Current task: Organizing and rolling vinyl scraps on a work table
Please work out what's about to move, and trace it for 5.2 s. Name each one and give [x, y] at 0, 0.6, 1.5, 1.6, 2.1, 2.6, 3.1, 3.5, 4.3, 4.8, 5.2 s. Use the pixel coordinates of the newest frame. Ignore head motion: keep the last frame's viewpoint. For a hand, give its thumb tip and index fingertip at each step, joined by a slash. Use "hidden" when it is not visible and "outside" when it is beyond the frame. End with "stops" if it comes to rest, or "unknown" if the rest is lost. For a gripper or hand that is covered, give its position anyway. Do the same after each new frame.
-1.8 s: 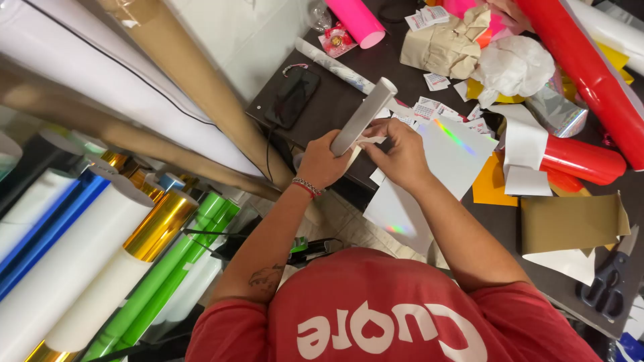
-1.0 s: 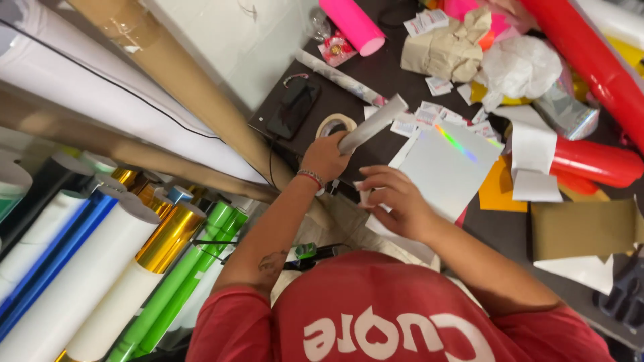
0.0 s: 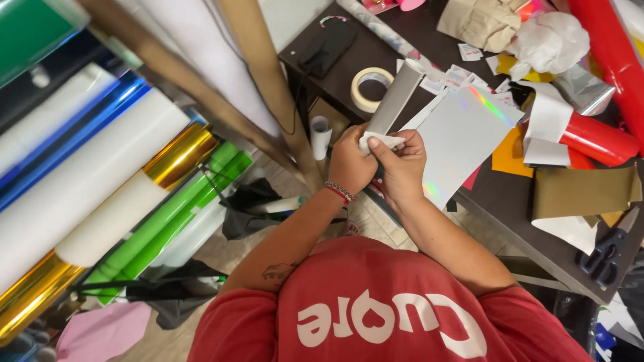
silver vinyl roll: [392, 105] [361, 189] [324, 246] [317, 238] [274, 211] hidden hidden hidden hidden hidden hidden
holographic vinyl sheet: [461, 141] [461, 141] [461, 141] [461, 141] [461, 141] [461, 141] [447, 144] [534, 150] [431, 148] [430, 139] [434, 135]
strip of masking tape: [380, 141] [337, 212] hidden hidden hidden hidden hidden hidden hidden hidden hidden
left hand: [379, 141]/[374, 125] [354, 232]/[350, 218] [321, 269]/[320, 263] [312, 265]/[298, 240] [271, 305]/[259, 292] [283, 263]/[280, 254] [327, 211]/[327, 202] [423, 162]/[438, 132] [436, 167]/[463, 141] [418, 170]/[426, 157] [429, 165]/[433, 152]
right hand: [370, 141]/[392, 142] [342, 231]/[353, 209] [317, 263]/[313, 244] [310, 252]/[309, 234] [265, 212]/[278, 200] [264, 207]/[266, 207] [419, 197]/[429, 159] [577, 165]/[585, 158] [457, 166]/[463, 152] [441, 173]/[448, 164] [435, 173]/[451, 160]

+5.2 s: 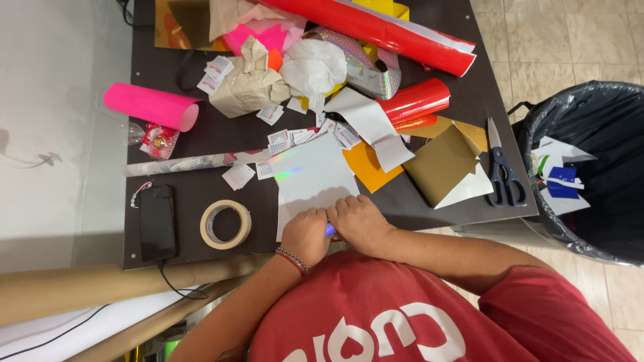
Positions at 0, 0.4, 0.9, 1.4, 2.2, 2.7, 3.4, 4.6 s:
holographic vinyl sheet: [315, 186] [311, 189] [319, 189] [324, 187] [336, 190] [339, 212] [328, 203] [238, 207]
left hand: [328, 235]/[322, 223] [333, 240]/[322, 235] [331, 234]/[325, 227] [334, 234]/[325, 228] [329, 228]/[323, 212] [322, 209]/[321, 208] [315, 222]/[309, 214] [246, 231]/[230, 238]
right hand: [340, 232]/[340, 217] [336, 215]/[335, 217] [341, 219]/[338, 219] [339, 212]/[339, 212] [343, 228]/[345, 219] [336, 231]/[340, 217] [333, 217]/[328, 206] [214, 206]/[214, 209]

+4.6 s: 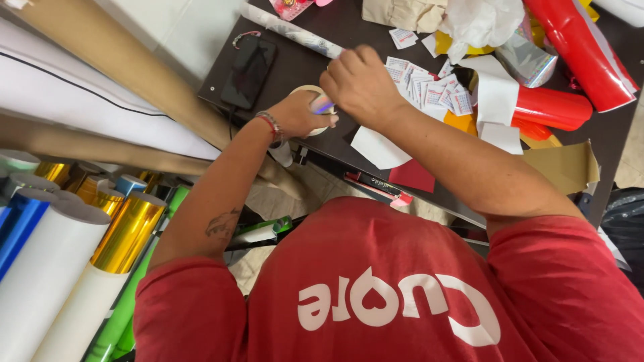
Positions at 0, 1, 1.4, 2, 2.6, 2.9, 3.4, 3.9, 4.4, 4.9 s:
masking tape roll: [310, 109] [314, 112] [318, 144] [325, 156] [321, 124] stops
holographic vinyl sheet: [322, 104] [304, 103] [316, 117] [324, 129] [325, 88] [328, 103] [338, 161] [313, 287] outside outside
strip of masking tape: hidden [335, 102] [347, 114] [358, 144] [371, 176] [387, 162] [366, 186] [334, 288] outside outside
left hand: [336, 121]/[320, 118] [307, 119]/[302, 98] [318, 133]/[319, 123] [330, 142]/[327, 130] [333, 110]/[322, 93] [359, 122]/[356, 104] [369, 176]/[355, 152] [325, 297]/[307, 277] outside outside
right hand: [335, 76]/[334, 78] [352, 95]/[354, 95] [331, 125]/[352, 110] [336, 152]/[345, 164] [370, 191]/[386, 193] [379, 170]/[399, 171] [352, 195]/[375, 176] [317, 304]/[342, 277] outside outside

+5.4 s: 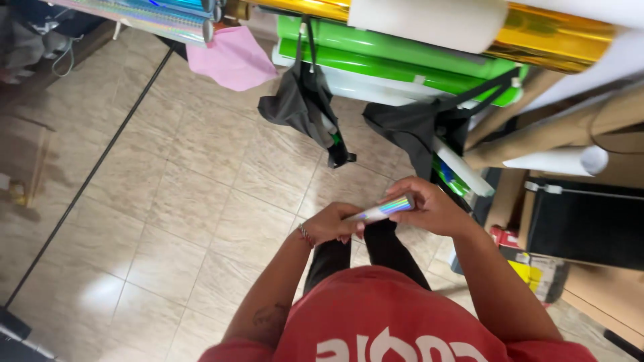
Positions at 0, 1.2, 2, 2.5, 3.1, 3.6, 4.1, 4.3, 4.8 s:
left hand: [366, 226]/[370, 218] [349, 198]/[347, 184] outside outside outside outside outside outside outside
right hand: [390, 222]/[389, 191] [440, 273]/[449, 261] outside outside outside outside outside outside outside

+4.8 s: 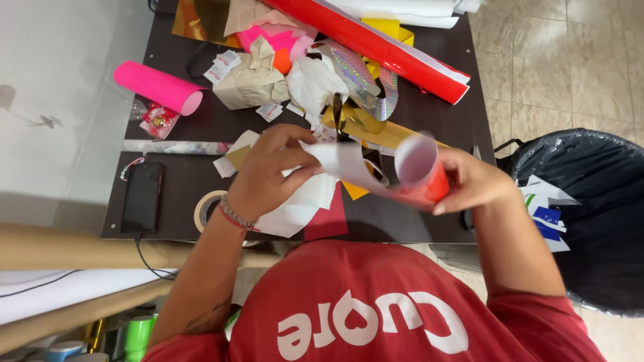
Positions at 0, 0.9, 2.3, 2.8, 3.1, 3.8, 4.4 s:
short red vinyl roll: [408, 176] [341, 168] [287, 152] outside outside outside outside
long red vinyl roll: [367, 42] [367, 42] [450, 207] outside outside outside outside
left hand: [318, 166]/[315, 166] [278, 168]/[304, 146] [283, 306]/[288, 289] outside outside outside outside
right hand: [433, 219]/[409, 178] [371, 189]/[361, 171] [429, 214]/[421, 199] outside outside outside outside

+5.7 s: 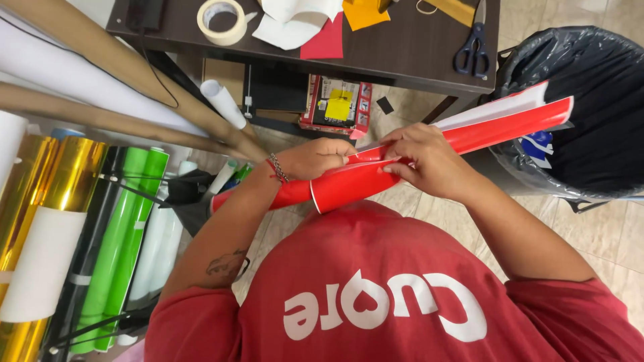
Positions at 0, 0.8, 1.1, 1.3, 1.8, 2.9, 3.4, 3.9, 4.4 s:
short red vinyl roll: [357, 181] [360, 179] [365, 173] [361, 150] [359, 145] [353, 127] [351, 118] [348, 126] [351, 146]
long red vinyl roll: [397, 161] [399, 177] [383, 182] [376, 172] [374, 166] [366, 147] [370, 135] [370, 139] [364, 144]
left hand: [349, 159]/[359, 165] [352, 189]/[361, 171] [358, 200]/[356, 175] [352, 184]/[350, 175] [352, 184]/[352, 177] [353, 155]/[348, 147] [349, 152]/[345, 144] [345, 154]/[342, 146] [346, 157]/[342, 149]
right hand: [383, 170]/[390, 161] [377, 187]/[376, 174] [374, 199]/[376, 188] [373, 185]/[364, 166] [376, 163]/[371, 158] [360, 159]/[359, 140] [368, 131]/[363, 124] [365, 137]/[362, 129] [365, 155]/[360, 137]

